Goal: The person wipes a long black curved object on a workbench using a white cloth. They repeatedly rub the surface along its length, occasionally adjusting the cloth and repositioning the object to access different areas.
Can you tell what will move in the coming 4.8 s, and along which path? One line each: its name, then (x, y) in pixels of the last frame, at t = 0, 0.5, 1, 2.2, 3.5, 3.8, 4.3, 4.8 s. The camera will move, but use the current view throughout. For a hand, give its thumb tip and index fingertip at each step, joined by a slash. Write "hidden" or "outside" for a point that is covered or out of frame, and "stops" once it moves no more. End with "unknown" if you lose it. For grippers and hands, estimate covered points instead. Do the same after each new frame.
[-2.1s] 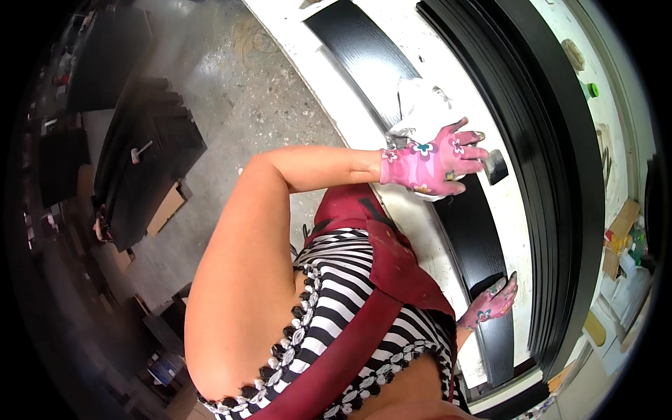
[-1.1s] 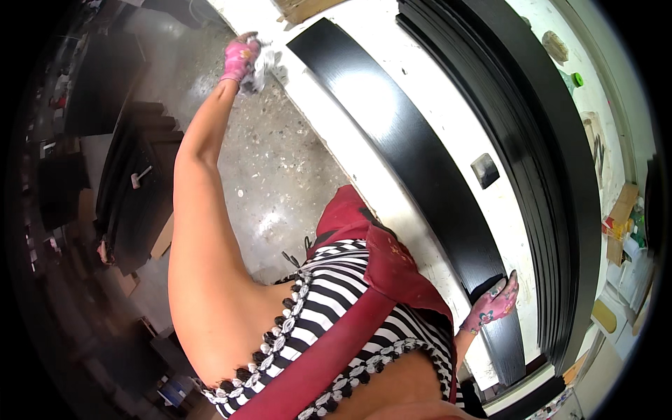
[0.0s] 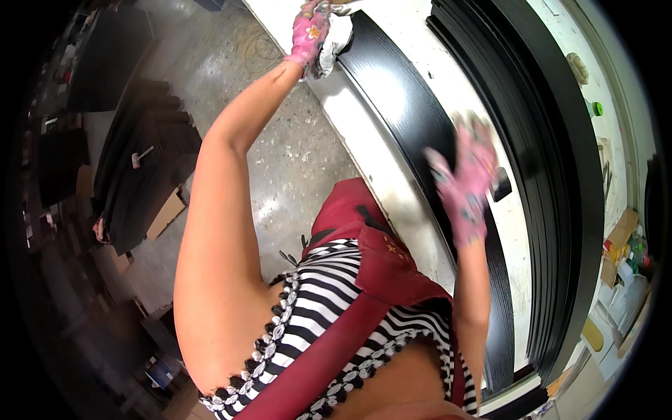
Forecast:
white cloth: (333, 44) (320, 64) (316, 58) (330, 61) (367, 156) (361, 163) (425, 135) (507, 233)
long black wooden panel: (439, 168) (439, 168) (439, 168) (439, 168) (439, 186) (438, 186) (455, 193) (455, 193)
left hand: (325, 8)/(328, 4) (341, 34)/(346, 23) (330, 33)/(336, 25) (345, 47)/(347, 34) (402, 149)/(402, 119) (363, 146)/(347, 104) (425, 136)/(409, 54) (426, 75)/(433, 51)
right hand: (435, 152)/(466, 122) (403, 100)/(413, 69) (403, 101)/(412, 68) (406, 103)/(414, 72) (444, 78)/(451, 59) (438, 71)/(438, 51) (446, 125)/(414, 106) (509, 231)/(526, 202)

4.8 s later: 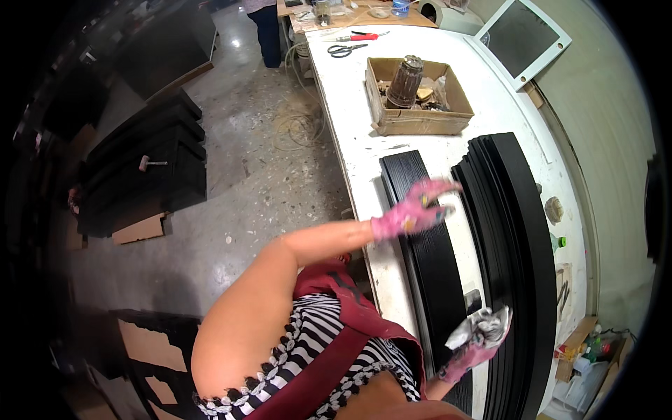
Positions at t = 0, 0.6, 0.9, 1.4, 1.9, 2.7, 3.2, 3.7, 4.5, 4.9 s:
white cloth: (479, 328) (429, 212) (418, 236) (453, 334) (435, 266) (444, 271) (437, 276) (441, 280) (435, 276) (400, 160)
small grey sanding block: (472, 300) (472, 300) (472, 300) (472, 300) (472, 298) (491, 239) (411, 158) (415, 152) (397, 169) (452, 188)
left hand: (446, 215)/(455, 199) (425, 161)/(430, 152) (420, 162)/(423, 150) (447, 276)/(467, 248) (424, 255)/(451, 248) (440, 272)/(447, 265) (440, 276)/(447, 268) (438, 278)/(452, 270) (428, 277)/(442, 273) (393, 155)/(402, 134)
right hand: (481, 325)/(494, 307) (422, 217)/(436, 197) (416, 242)/(432, 221) (453, 328)/(477, 324) (478, 305)/(487, 293) (500, 245)/(500, 239) (410, 164)/(420, 143) (416, 154)/(422, 142) (410, 174)/(411, 158) (455, 188)/(461, 184)

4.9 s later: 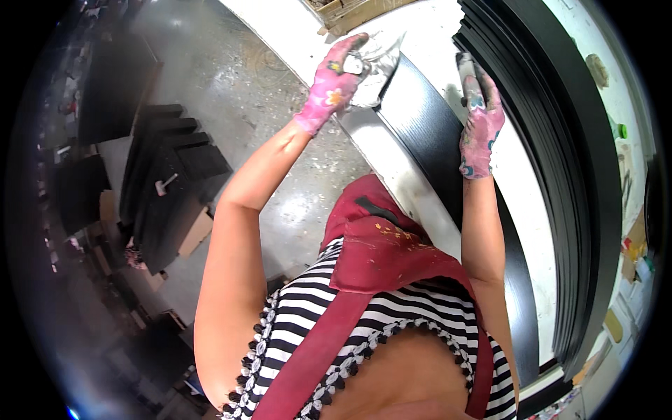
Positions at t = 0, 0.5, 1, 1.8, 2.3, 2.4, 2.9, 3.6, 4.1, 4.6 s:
white cloth: (375, 68) (382, 54) (332, 79) (402, 163) (395, 168) (392, 167) (415, 169) (404, 163) (416, 176) (475, 258)
small grey sanding block: (466, 71) (448, 71) (446, 71) (410, 54) (412, 58) (401, 46) (483, 151) (511, 220) (533, 308) (533, 313)
left hand: (362, 65)/(360, 34) (379, 38)/(385, 29) (327, 68)/(337, 61) (400, 162)/(420, 160) (395, 160)/(414, 168) (394, 160)/(411, 166) (390, 159)/(409, 168) (395, 158)/(412, 163) (419, 177)/(432, 168) (475, 259)/(492, 260)
right hand: (468, 80)/(475, 69) (445, 82)/(461, 66) (445, 83)/(459, 65) (403, 63)/(412, 39) (407, 67)/(420, 50) (398, 57)/(408, 37) (467, 154)/(486, 145) (499, 222)/(516, 225) (528, 304)/(537, 302) (530, 308)/(535, 305)

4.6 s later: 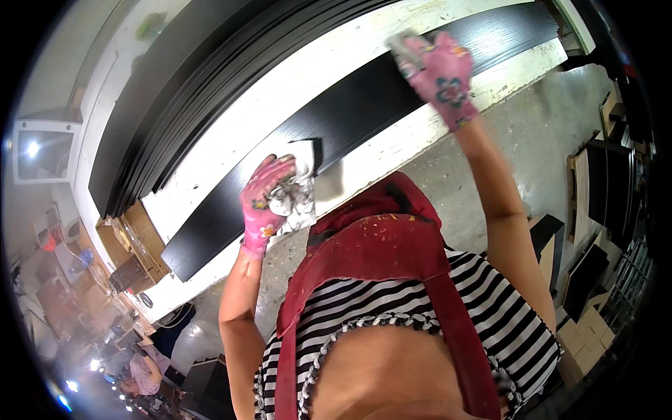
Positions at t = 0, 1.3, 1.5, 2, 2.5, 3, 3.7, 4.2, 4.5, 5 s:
white cloth: (296, 191) (461, 92) (467, 87) (498, 68) (500, 66) (500, 68) (487, 63) (481, 63) (484, 63) outside
small grey sanding block: (405, 48) (455, 15) (514, 4) outside outside outside (557, 26) (543, 32) (555, 31) (507, 48)
long black wooden panel: (326, 131) (326, 131) (326, 131) (326, 131) (326, 131) (326, 131) (484, 34) (481, 34) (483, 33) (471, 46)
left hand: (303, 186)/(300, 166) (460, 92)/(476, 77) (468, 91)/(477, 76) (497, 70)/(510, 60) (499, 69)/(509, 61) (501, 71)/(507, 64) (486, 63)/(494, 53) (481, 61)/(488, 51) (484, 55)/(483, 44) outside
right hand: (396, 58)/(392, 48) (465, 21)/(460, 9) (501, 10)/(496, 0) (521, 2)/(524, 1) (520, 3)/outside outside (557, 29)/(554, 22) (543, 37)/(548, 27) (546, 26)/(547, 21) (504, 60)/(509, 42)

